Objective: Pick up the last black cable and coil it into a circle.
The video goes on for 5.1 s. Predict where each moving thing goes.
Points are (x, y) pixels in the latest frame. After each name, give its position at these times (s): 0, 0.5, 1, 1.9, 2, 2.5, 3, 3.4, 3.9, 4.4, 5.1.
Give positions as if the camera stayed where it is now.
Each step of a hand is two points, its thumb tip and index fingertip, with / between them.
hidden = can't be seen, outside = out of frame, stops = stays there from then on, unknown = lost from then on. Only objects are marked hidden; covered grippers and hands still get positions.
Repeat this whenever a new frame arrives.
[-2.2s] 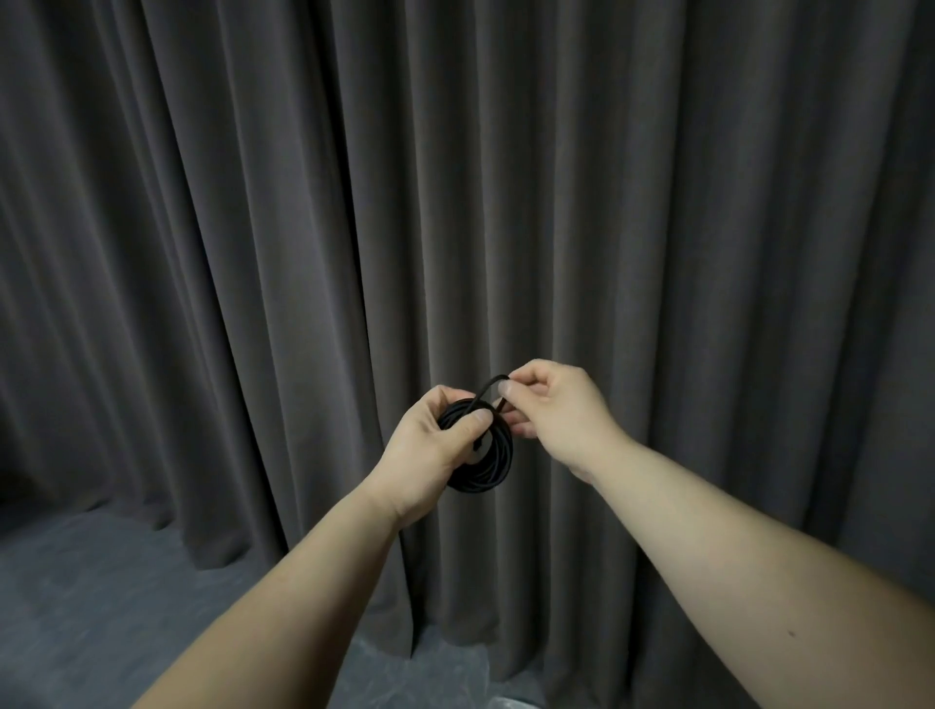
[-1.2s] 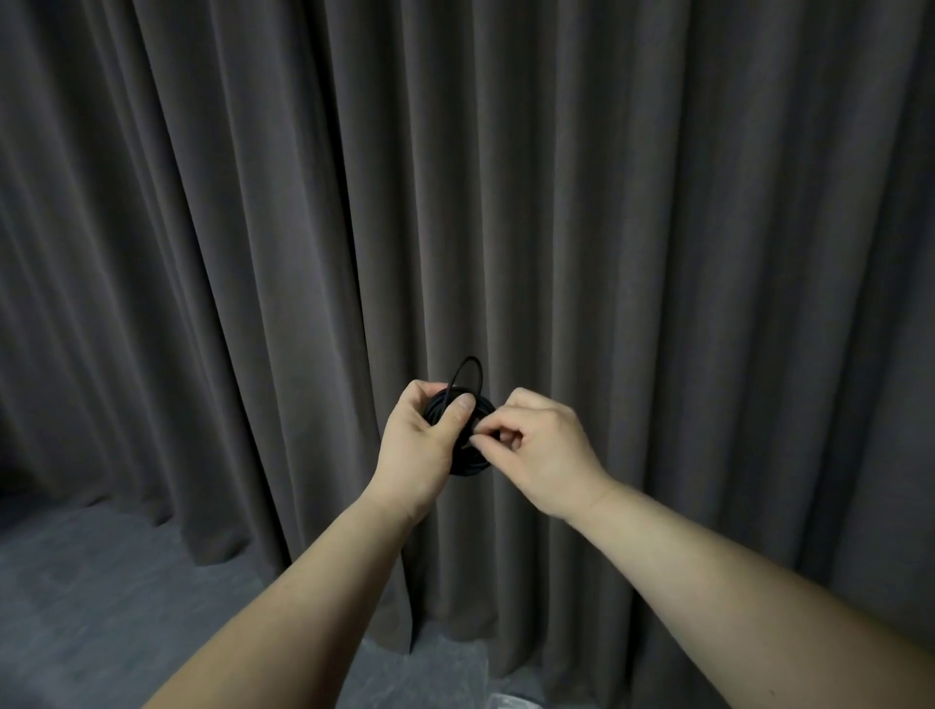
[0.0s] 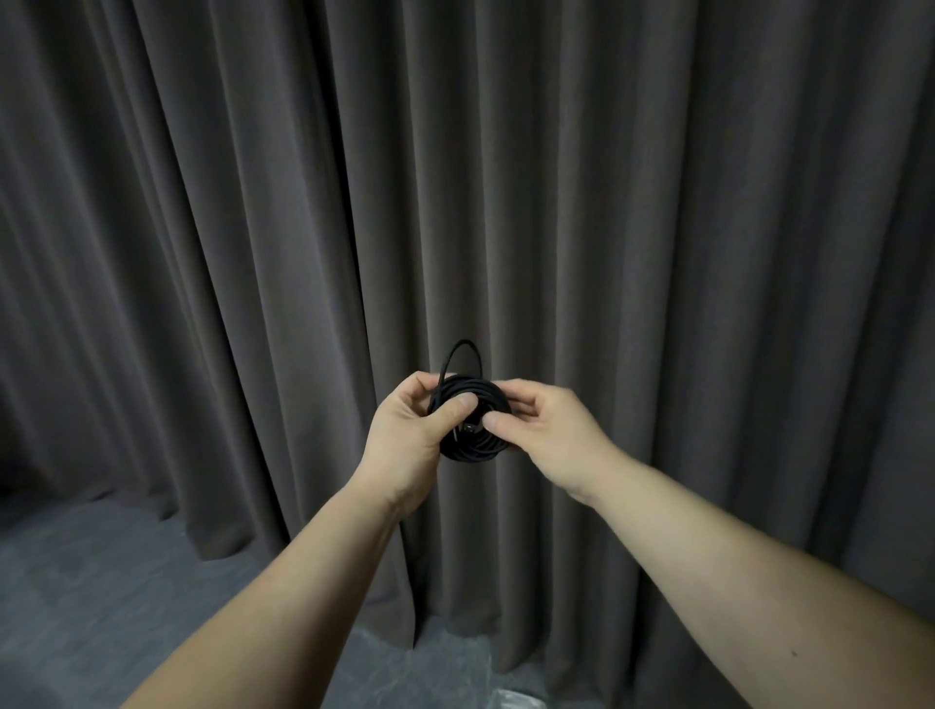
thin black USB cable coil: (470, 418) (474, 428) (470, 420) (469, 425) (469, 427) (465, 425) (469, 430) (458, 429) (425, 415) (420, 414) (457, 411)
left hand: (470, 398)/(462, 386) (472, 409)/(465, 397) (463, 405)/(458, 396) (473, 426)/(462, 400) (470, 425)/(464, 403) (472, 422)/(458, 396) (486, 427)/(474, 411) (458, 420)/(461, 411) (437, 406)/(427, 380) (440, 390)/(424, 384) (468, 382)/(456, 379)
right hand: (482, 423)/(473, 391) (485, 429)/(476, 400) (485, 422)/(512, 418) (486, 416)/(486, 384) (485, 420)/(482, 393) (481, 420)/(477, 396) (499, 422)/(485, 411) (478, 418)/(482, 410) (532, 354)/(522, 367) (503, 383)/(512, 385) (497, 403)/(467, 392)

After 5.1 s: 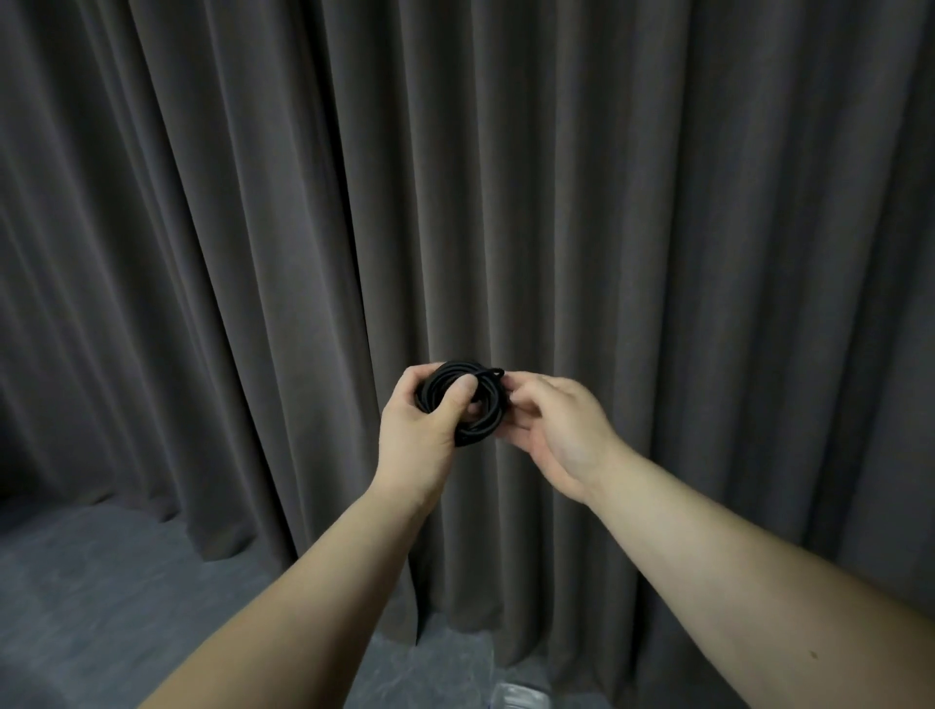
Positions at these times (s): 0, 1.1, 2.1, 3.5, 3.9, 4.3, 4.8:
thin black USB cable coil: (462, 403) (465, 422) (474, 415) (481, 429) (481, 420) (487, 424) (480, 432)
left hand: (472, 375)/(460, 373) (469, 412)/(460, 409) (471, 400)/(448, 387) (466, 414)/(472, 392) (464, 406)/(463, 393) (468, 407)/(467, 394) (469, 425)/(470, 389)
right hand: (501, 395)/(471, 385) (485, 406)/(474, 381) (499, 409)/(490, 386) (504, 406)/(491, 396) (483, 413)/(488, 378) (494, 410)/(490, 393) (500, 408)/(498, 402)

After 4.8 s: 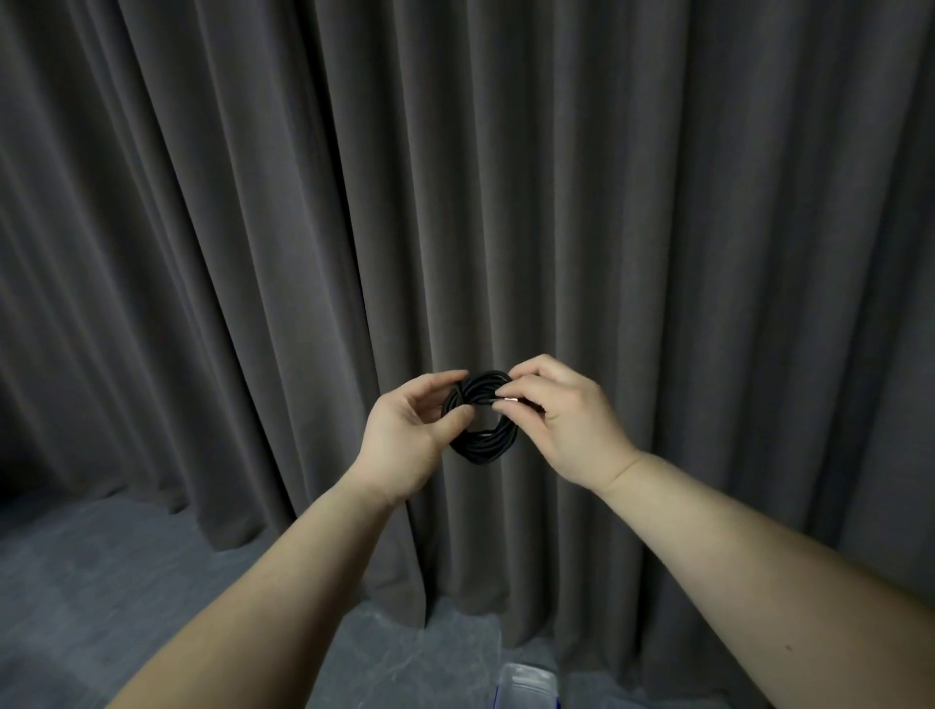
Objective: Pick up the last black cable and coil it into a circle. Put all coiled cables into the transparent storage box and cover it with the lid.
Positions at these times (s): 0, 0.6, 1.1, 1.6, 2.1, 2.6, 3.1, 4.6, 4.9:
thin black USB cable coil: (481, 418) (480, 419) (489, 471) (501, 537) (578, 643) outside outside outside outside
left hand: (470, 411)/(470, 374) (470, 415)/(465, 388) (466, 466)/(472, 445) (481, 535)/(487, 520) (559, 641)/(556, 628) outside outside outside outside
right hand: (500, 393)/(499, 388) (497, 403)/(493, 387) (504, 458)/(493, 451) (517, 528)/(508, 525) (588, 636)/(580, 630) outside outside outside outside

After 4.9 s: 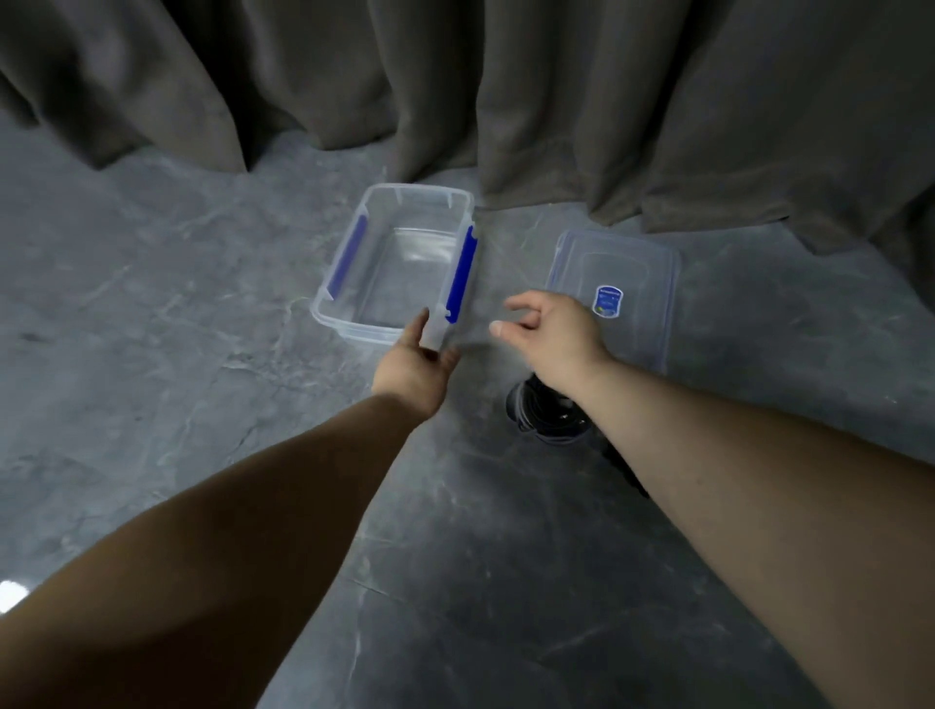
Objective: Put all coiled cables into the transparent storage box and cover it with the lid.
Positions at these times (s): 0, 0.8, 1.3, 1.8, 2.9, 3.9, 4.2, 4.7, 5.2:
thin black USB cable coil: (555, 402) (555, 402) (555, 402) (555, 402) (549, 401) (486, 325) (355, 341) (343, 367) (339, 370)
gray cable coil: (544, 420) (544, 420) (544, 420) (544, 420) (544, 431) (485, 347) (364, 361) (353, 385) (345, 385)
transparent storage box with blue latches: (399, 266) (370, 347) (372, 357) (368, 363) stops
left hand: (459, 345)/(422, 305) (280, 405)/(288, 386) (349, 436)/(338, 386) (503, 369)/(487, 355) (526, 382)/(534, 394) (461, 318)/(472, 315) (326, 333)/(336, 342) (319, 364)/(326, 376) (316, 396)/(305, 341)
right hand: (487, 327)/(500, 306) (384, 365)/(405, 317) (375, 412)/(397, 350) (541, 338)/(565, 324) (549, 387)/(564, 379) (484, 306)/(492, 313) (344, 323)/(358, 332) (332, 358)/(345, 358) (325, 363)/(337, 357)

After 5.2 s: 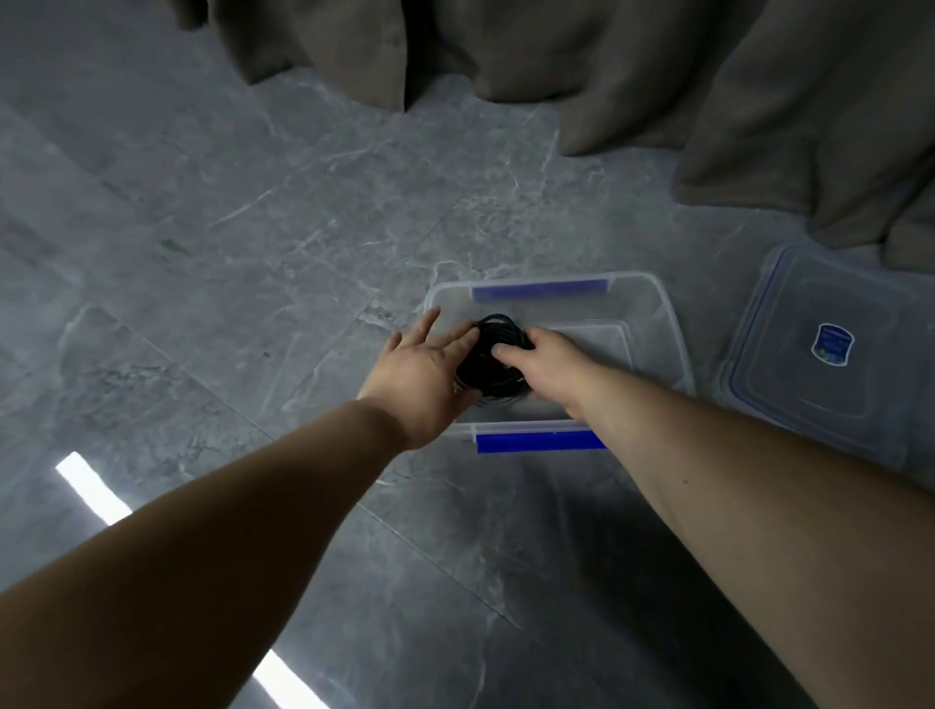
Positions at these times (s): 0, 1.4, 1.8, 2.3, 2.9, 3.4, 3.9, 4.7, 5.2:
gray cable coil: (488, 371) (489, 340) (486, 333) (476, 342) stops
thick black cable coil: outside outside outside outside (921, 553) (916, 541) (791, 382) (592, 337) (580, 332)
left hand: (480, 383)/(474, 316) (492, 379)/(473, 303) (532, 386)/(511, 301) (853, 508)/(836, 362) (894, 612)/(865, 462) (879, 593)/(860, 450) (738, 450)/(721, 299) (568, 341)/(538, 291) (555, 357)/(537, 307)
right hand: (487, 345)/(493, 339) (500, 374)/(514, 302) (529, 378)/(541, 294) (911, 473)/outside (919, 564)/(906, 515) (924, 562)/(914, 503) (808, 394)/(828, 326) (590, 345)/(604, 308) (592, 351)/(618, 300)

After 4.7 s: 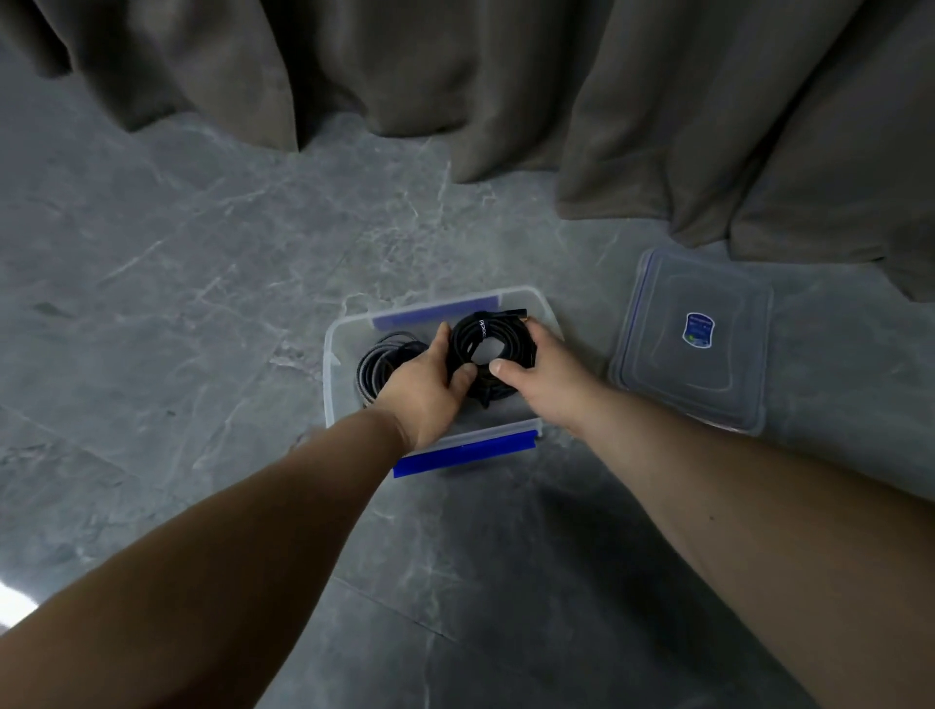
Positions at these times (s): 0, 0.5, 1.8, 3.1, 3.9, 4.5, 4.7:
thin black USB cable coil: (400, 367) hidden (430, 397) (425, 408) stops
transparent lid with blue label: (698, 330) (698, 330) (698, 330) (698, 331) (527, 250) (425, 358) (428, 364)
left hand: (468, 359)/(438, 316) (460, 375)/(440, 330) (445, 400)/(408, 342) (683, 380)/(624, 338) (489, 307)/(413, 282) (323, 370)/(317, 323) (319, 361)/(321, 316)
right hand: (488, 360)/(499, 324) (495, 365)/(514, 314) (477, 400)/(492, 329) (727, 388)/(758, 365) (630, 314)/(662, 249) (474, 315)/(533, 262) (471, 336)/(528, 258)

